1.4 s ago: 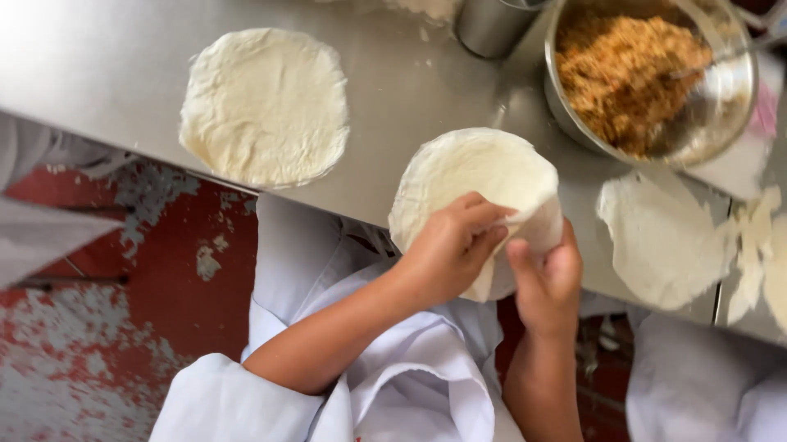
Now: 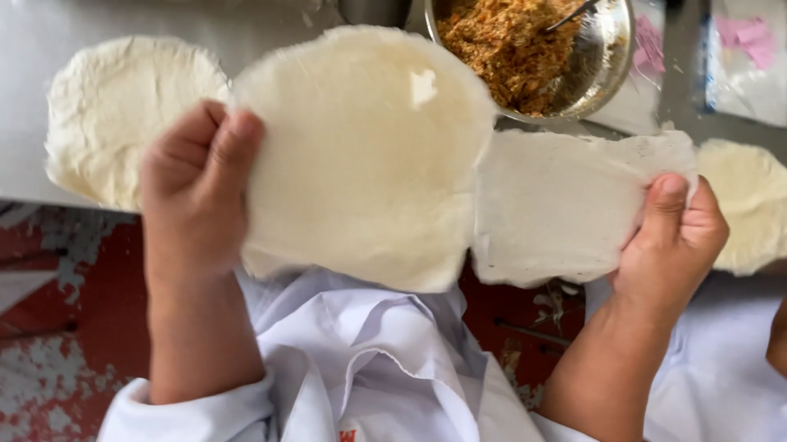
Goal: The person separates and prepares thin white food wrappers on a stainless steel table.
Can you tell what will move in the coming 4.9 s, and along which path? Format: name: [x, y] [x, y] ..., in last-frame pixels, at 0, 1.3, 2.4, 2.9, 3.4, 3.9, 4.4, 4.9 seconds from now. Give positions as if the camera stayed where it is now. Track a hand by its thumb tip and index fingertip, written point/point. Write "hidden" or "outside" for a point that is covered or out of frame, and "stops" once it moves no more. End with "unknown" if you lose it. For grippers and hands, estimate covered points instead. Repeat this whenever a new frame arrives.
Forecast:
stack of round white wrappers: [359, 160] [272, 150] [306, 178] [301, 171] [325, 220] [290, 142] [240, 111] [240, 111]
thin stack of white wrappers: hidden hidden hidden hidden [455, 241] [408, 203] [303, 163] [321, 169]
thin white wrapper: [572, 206] [558, 192] stops
left hand: [249, 120]/[251, 161] [363, 201]/[350, 194] [343, 224]/[350, 199] [344, 212]/[352, 203] [307, 153]/[290, 185] [247, 104]/[260, 83] [364, 257]/[359, 221] [366, 259]/[354, 234]
right hand: [675, 174]/[650, 212] [379, 208]/[364, 202] [342, 223]/[371, 186] [342, 210]/[360, 198] [502, 211]/[491, 228] [460, 205]/[460, 156] [396, 237]/[381, 205] [389, 236]/[387, 227]

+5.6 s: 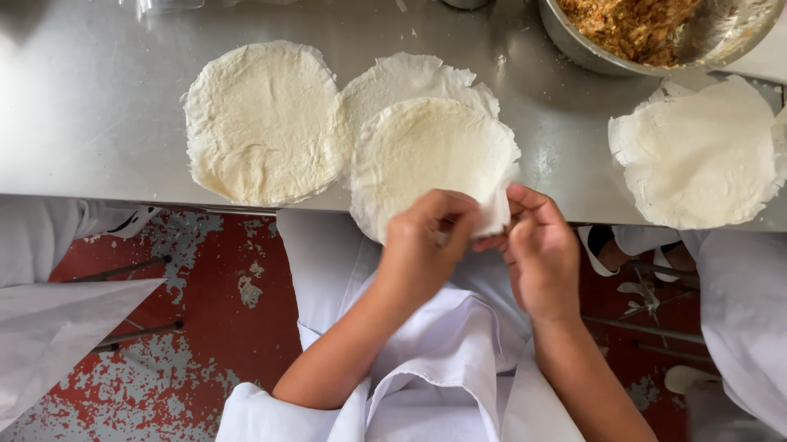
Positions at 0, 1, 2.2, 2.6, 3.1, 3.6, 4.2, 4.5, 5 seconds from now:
thin stack of white wrappers: [433, 166] [465, 205] [474, 207] [457, 184] [479, 158] [492, 204] [508, 224] [519, 159] [476, 161]
left hand: [474, 219]/[474, 211] [456, 159]/[442, 165] [474, 179]/[457, 168] [438, 189]/[428, 136] [400, 168]/[404, 179] [452, 159]/[461, 149] [537, 192]/[496, 150] [538, 178]/[559, 160] [472, 145]/[448, 152]
right hand: [516, 222]/[511, 195] [512, 190]/[504, 196] [503, 159]/[493, 155] [502, 157]/[503, 131] [502, 136]/[510, 140] [555, 143]/[554, 141] [541, 168]/[535, 165] [549, 181]/[561, 140] [539, 150]/[542, 145]

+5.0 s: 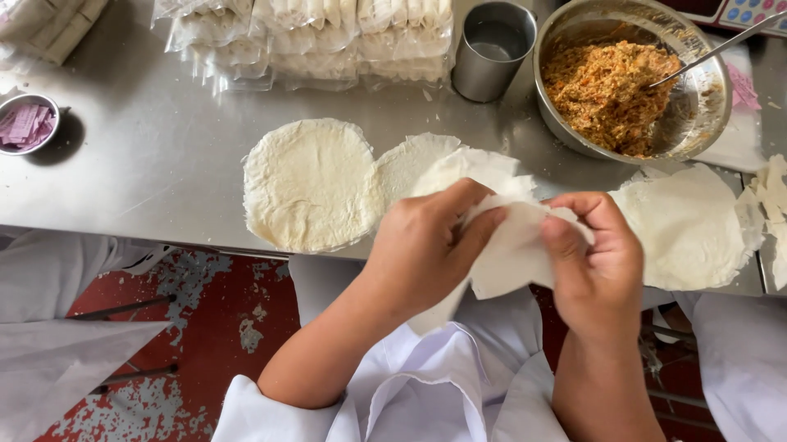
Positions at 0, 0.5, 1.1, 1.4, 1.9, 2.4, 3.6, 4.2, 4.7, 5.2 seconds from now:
stack of round white wrappers: [409, 168] [409, 168] [409, 168] [409, 168] [409, 168] [409, 168] [409, 168] [440, 191] [479, 221] [481, 231]
thin stack of white wrappers: [498, 227] [530, 259] [598, 268] [592, 240] [541, 248] [500, 204] [666, 219] stops
left hand: [496, 215]/[476, 219] [533, 216]/[520, 204] [605, 248]/[579, 245] [625, 223]/[573, 202] [526, 202]/[505, 194] [477, 151]/[455, 163] [486, 273]/[485, 215] [462, 236]/[455, 244] [509, 245]/[499, 256] [502, 289]/[516, 269]
right hand: [550, 221]/[550, 216] [575, 234]/[574, 237] [601, 271]/[613, 253] [621, 210]/[621, 229] [577, 244]/[567, 217] [659, 205]/[661, 207] [702, 221]/[687, 209] [533, 270]/[531, 249] [539, 291]/[542, 291] [535, 272]/[539, 267]

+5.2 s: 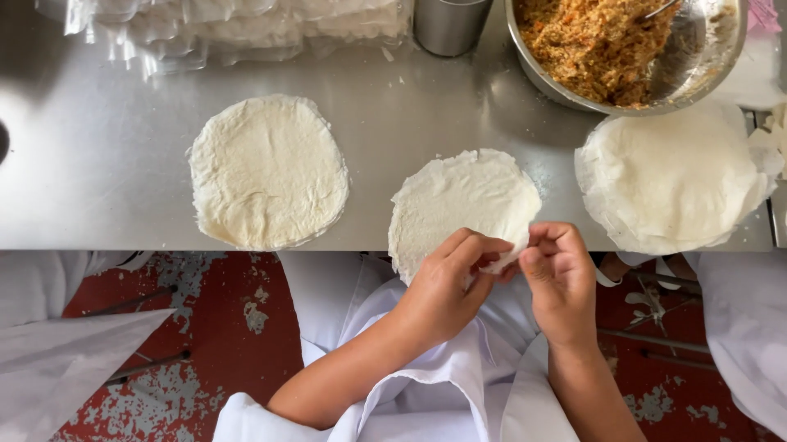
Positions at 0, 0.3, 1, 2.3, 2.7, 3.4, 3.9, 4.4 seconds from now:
stack of round white wrappers: [462, 211] [464, 204] [537, 226] [465, 197] [466, 191] [462, 213] [482, 216] [518, 224]
left hand: [491, 269]/[504, 248] [452, 243]/[486, 234] [536, 357]/[526, 344] [497, 230]/[496, 234] [521, 241]/[505, 232] [467, 219]/[467, 198] [488, 205]/[483, 204] [462, 172]/[460, 187]
right hand: [526, 248]/[531, 240] [516, 238]/[511, 240] [619, 220]/[547, 175] [526, 248]/[517, 242] [519, 246]/[528, 251] [509, 224]/[492, 218] [525, 202]/[513, 225] [574, 195]/[566, 216]

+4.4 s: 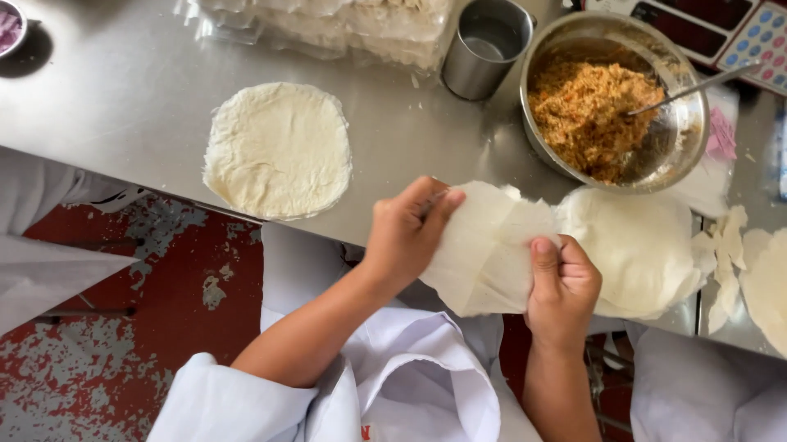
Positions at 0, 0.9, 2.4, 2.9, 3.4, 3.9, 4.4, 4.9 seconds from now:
thick stack of round white wrappers: [278, 151] [278, 151] [278, 151] [278, 151] [278, 151] [308, 144] [306, 150] [321, 150]
stack of round white wrappers: [489, 248] [443, 218] hidden hidden hidden hidden hidden hidden
left hand: [454, 193]/[449, 206] [366, 161]/[366, 180] [437, 241]/[431, 170] [270, 189]/[274, 100] [471, 263]/[478, 200] [286, 160]/[253, 124] [211, 178]/[212, 121] [210, 169]/[185, 94]
right hand: [543, 240]/[532, 257] [530, 206]/[509, 225] [546, 174]/[550, 197] unknown

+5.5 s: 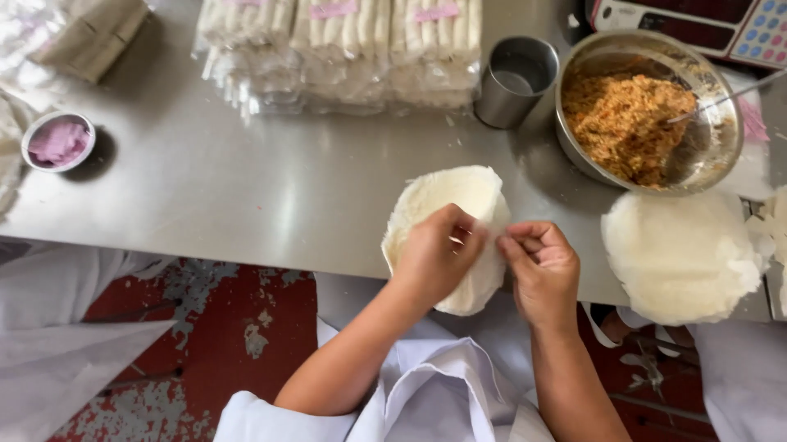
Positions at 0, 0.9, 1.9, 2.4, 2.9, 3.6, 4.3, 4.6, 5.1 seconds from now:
thick stack of round white wrappers: [445, 233] [463, 229] [459, 260] [505, 270] [565, 338] [547, 354] [335, 282] [306, 298] [388, 233]
thin stack of white wrappers: hidden hidden hidden hidden hidden hidden [481, 249] [474, 246] [511, 226]
left hand: [489, 236]/[473, 230] [539, 285]/[490, 224] [464, 261]/[467, 246] [509, 273]/[497, 272] [563, 349]/[571, 338] [528, 347]/[517, 343] [272, 247]/[269, 282] [215, 269]/[226, 286] [387, 201]/[370, 172]
right hand: [503, 238]/[513, 227] [510, 254]/[507, 255] [498, 248]/[495, 246] [543, 252]/[537, 247] [588, 324]/[598, 304] [572, 339]/[577, 354] [510, 214]/[501, 208] [512, 209]/[511, 218] [567, 212]/[543, 182]

